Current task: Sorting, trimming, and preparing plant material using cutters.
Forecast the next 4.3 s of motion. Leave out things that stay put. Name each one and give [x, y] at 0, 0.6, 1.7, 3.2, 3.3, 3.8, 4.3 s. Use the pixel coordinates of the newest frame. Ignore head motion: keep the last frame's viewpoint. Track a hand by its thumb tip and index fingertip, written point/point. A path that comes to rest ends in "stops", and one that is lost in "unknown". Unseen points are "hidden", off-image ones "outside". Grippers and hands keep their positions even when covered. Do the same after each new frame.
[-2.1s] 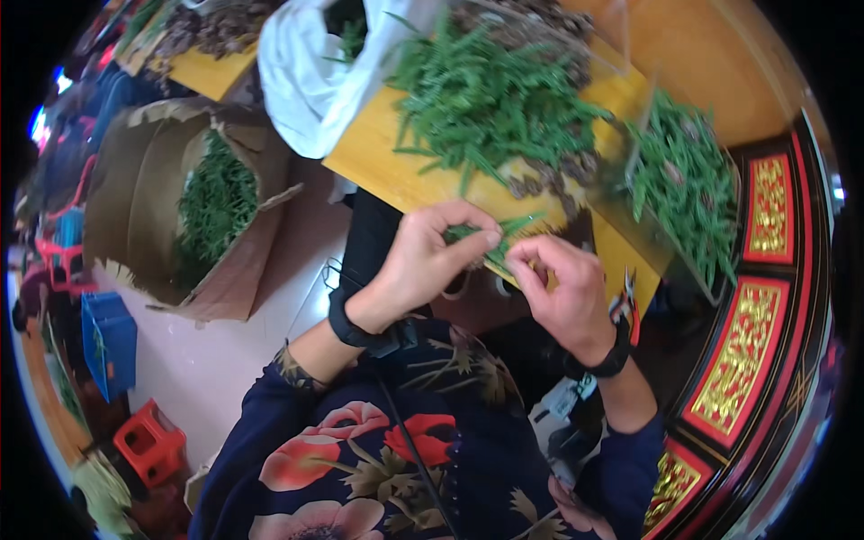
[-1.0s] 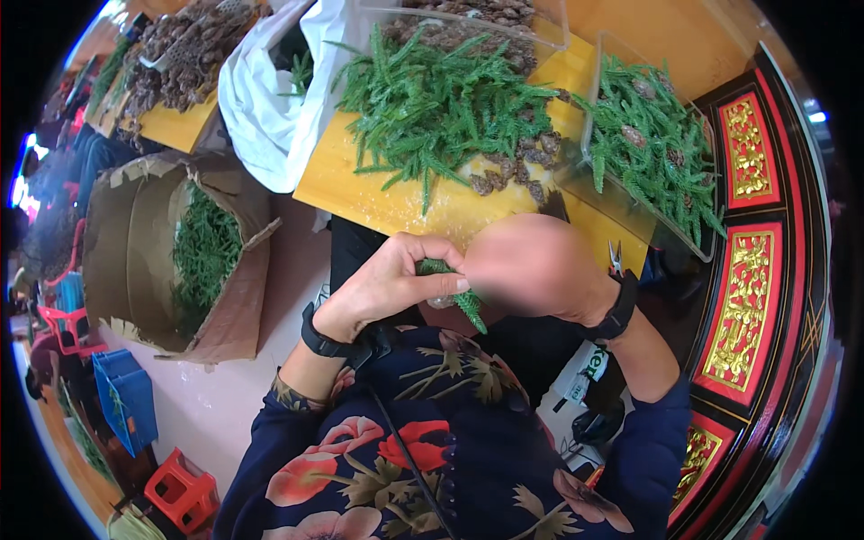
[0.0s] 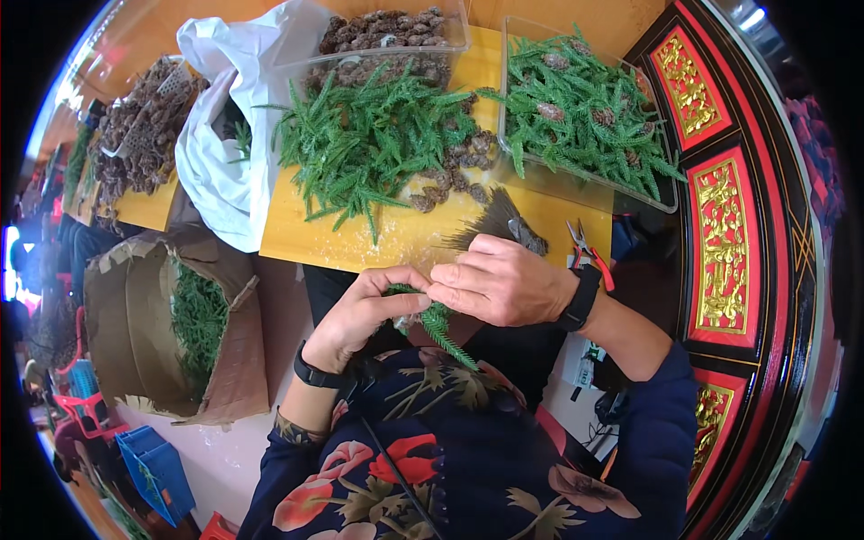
green pine sprig bundle: [428, 312] [422, 290] [426, 296] [437, 284] [432, 287] [436, 303] [431, 286]
left hand: [426, 302]/[431, 298] [424, 297]/[421, 286] [426, 295]/[427, 289] [433, 283]/[434, 278] [433, 284]/[433, 278] [434, 300]/[431, 292] [432, 278]/[426, 274]
right hand: [454, 299]/[436, 287] [448, 287]/[441, 278] [441, 284]/[440, 274] [456, 293]/[459, 276] [450, 299]/[452, 283] [563, 275]/[591, 251] [566, 296]/[594, 262]

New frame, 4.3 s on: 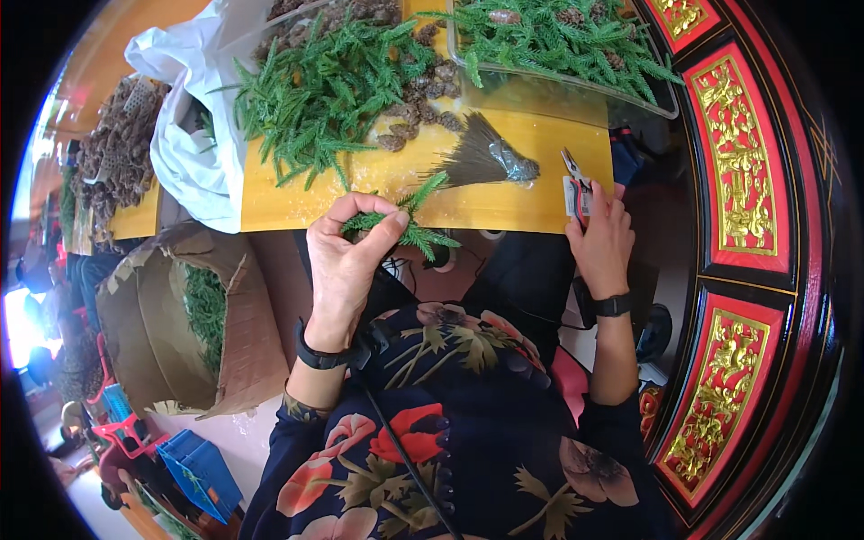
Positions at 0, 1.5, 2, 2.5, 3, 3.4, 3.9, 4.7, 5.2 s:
green pine sprig bundle: [402, 225] [376, 206] [362, 198] [358, 209] [361, 234] [352, 233] [338, 243] [329, 250] [342, 263]
red and black pliers: [579, 184] [435, 227] [423, 213] [409, 207] [408, 239] [395, 241] [377, 235] [368, 243] [351, 231]
left hand: [402, 216]/[396, 213] [387, 204]/[378, 199] [376, 201]/[365, 200] [363, 210]/[357, 209] [372, 235]/[365, 232] [355, 238]/[354, 231] [341, 240]/[340, 234] [329, 246]/[328, 242] [334, 245]/[334, 241]
right hand: [571, 224]/[597, 184] [449, 266]/[443, 244] [442, 239]/[439, 233] [425, 214]/[430, 208] [421, 250]/[413, 219] [406, 248]/[406, 237] [407, 259]/[407, 232] [409, 258]/[398, 233] [397, 213]/[374, 188]

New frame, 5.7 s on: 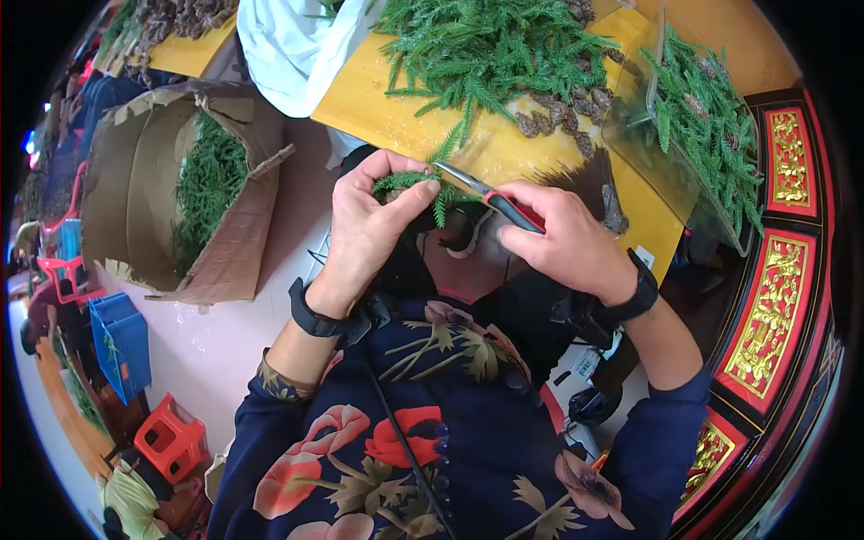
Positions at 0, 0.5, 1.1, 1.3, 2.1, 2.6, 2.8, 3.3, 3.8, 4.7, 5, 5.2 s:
green pine sprig bundle: [432, 186] [435, 187] [434, 189] [434, 190] [434, 194] [435, 195] [436, 195] [446, 213] [452, 203] [762, 80] [763, 131] [763, 131]
red and black pliers: [491, 197] [483, 204] [482, 207] [481, 208] [484, 216] [487, 215] [487, 215] [492, 218] [490, 216] [783, 183] [777, 195] [787, 228]
left hand: [434, 185]/[428, 176] [437, 197]/[420, 159] [435, 198]/[418, 158] [437, 196]/[415, 157] [441, 202]/[416, 160] unknown
right hand: [515, 230]/[504, 197] [502, 246]/[486, 223] [501, 252]/[481, 230] [500, 251]/[484, 225] [501, 259]/[487, 231] [497, 250]/[487, 224] [498, 254]/[492, 229] [509, 248]/[504, 217] [507, 248]/[508, 228] [756, 184]/[748, 168] [767, 188]/[763, 188] [773, 214]/[773, 205]

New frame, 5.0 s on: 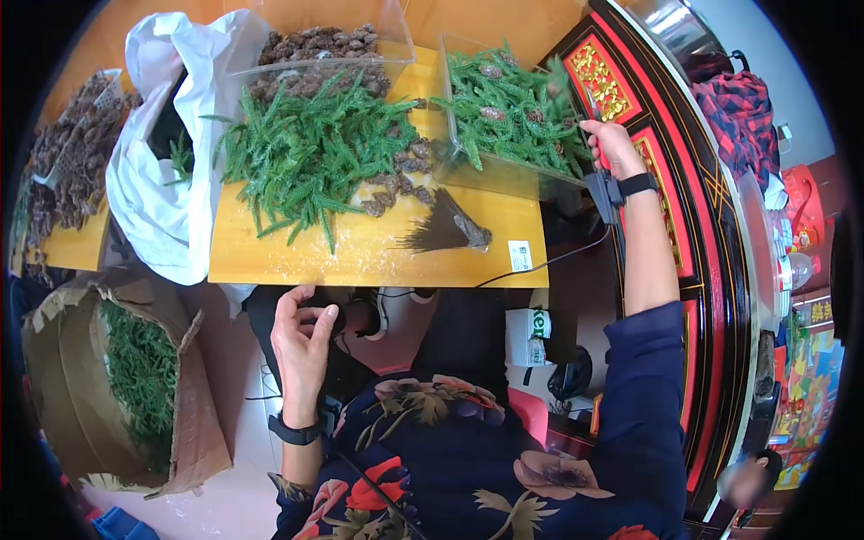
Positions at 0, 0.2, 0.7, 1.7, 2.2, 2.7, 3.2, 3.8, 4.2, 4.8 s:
red and black pliers: [598, 121] [617, 141] [520, 232] [509, 224] stops
left hand: [331, 310]/[313, 292] [315, 315]/[297, 297] [317, 312]/[295, 293] [319, 300]/[296, 285] [432, 365]/[438, 337] [407, 365]/[402, 351] [304, 289]/[295, 281] [261, 282]/[257, 274] [262, 307]/[255, 302] [350, 301]/[344, 288]
right hand: [587, 123]/[585, 125] [599, 142]/[597, 133] [508, 241]/[523, 232] [440, 237]/[441, 232] [439, 235]/[442, 233] [434, 234]/[437, 231] [435, 234]/[438, 232] [434, 234]/[434, 232] [441, 234]/[441, 232] [440, 243]/[443, 241]

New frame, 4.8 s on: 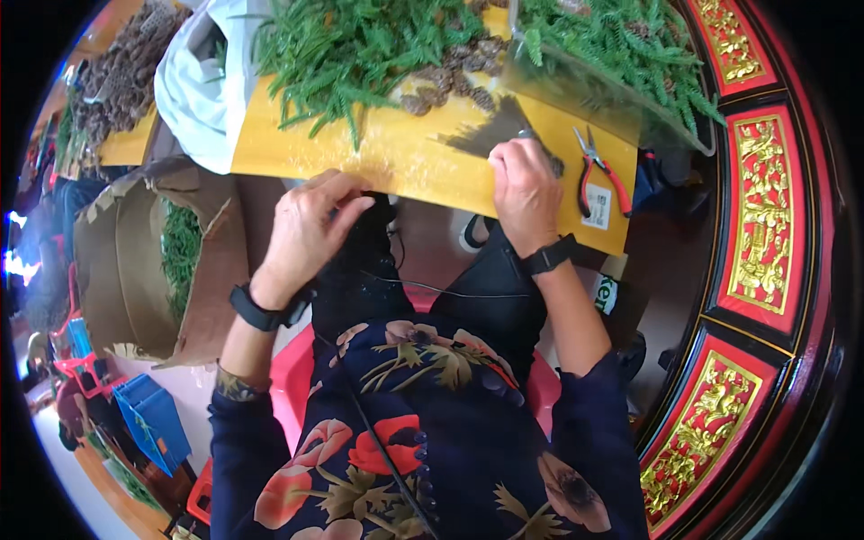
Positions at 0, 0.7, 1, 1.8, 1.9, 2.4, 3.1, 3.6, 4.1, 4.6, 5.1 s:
small brown pine cone: [414, 104] [411, 109] [408, 112] [396, 147] [397, 148] [401, 149] [405, 152] [396, 158] [417, 178] [420, 192] [419, 192]
thin brown wire: hidden hidden [461, 136] [423, 159] [422, 158] [421, 153] [422, 163] [412, 166] [433, 173] stops
left hand: [364, 207]/[362, 191] [408, 131]/[414, 119] [412, 127]/[411, 109] [413, 172]/[395, 134] [414, 172]/[396, 137] [414, 171]/[396, 135] [375, 139]/[400, 130] [366, 146]/[394, 140] [389, 166]/[413, 162] [393, 168]/[424, 174] [401, 179]/[412, 174]
right hand: [497, 160]/[500, 158] [498, 169]/[499, 164] [487, 136]/[488, 133] [443, 165]/[446, 157] [442, 165]/[446, 155] [432, 162]/[439, 148] [439, 171]/[441, 164] [438, 175]/[437, 173] [455, 173]/[453, 174] [458, 174]/[458, 174] [459, 180]/[459, 159]

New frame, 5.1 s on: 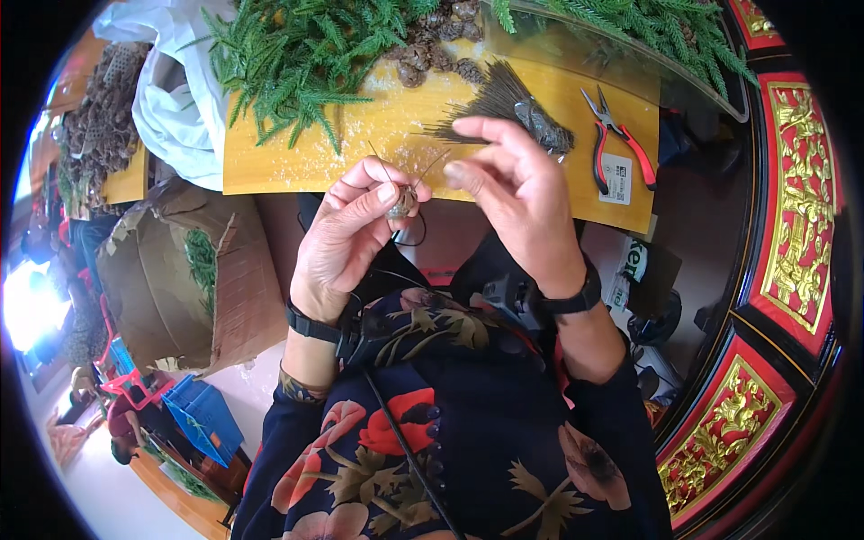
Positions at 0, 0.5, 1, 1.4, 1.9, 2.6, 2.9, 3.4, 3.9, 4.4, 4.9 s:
small brown pine cone: [402, 202] [409, 205] [413, 188] [407, 189] [400, 199] [410, 196] [407, 189] [405, 211] [412, 196] [425, 191] [432, 181]
thin brown wire: [416, 180] [405, 169] [419, 161] [415, 177] [409, 180] [431, 177] [417, 177] [421, 197] [426, 185] [445, 171] [452, 159]
left hand: [382, 187]/[396, 178] [404, 191]/[404, 159] [409, 174]/[419, 173] [399, 176]/[411, 184] [395, 190]/[410, 194] [415, 192]/[411, 177] [397, 190]/[404, 167] [396, 202]/[418, 188] [413, 197]/[411, 171] [439, 199]/[412, 152] [305, 92]/[289, 83]
right hand: [451, 175]/[448, 151] [416, 179]/[413, 176] [433, 172]/[432, 163] [444, 181]/[432, 168] [435, 199]/[421, 181] [445, 192]/[438, 176] [450, 178]/[434, 160] [441, 203]/[433, 192] [440, 191]/[440, 184] [455, 179]/[449, 171] [463, 166]/[452, 165]

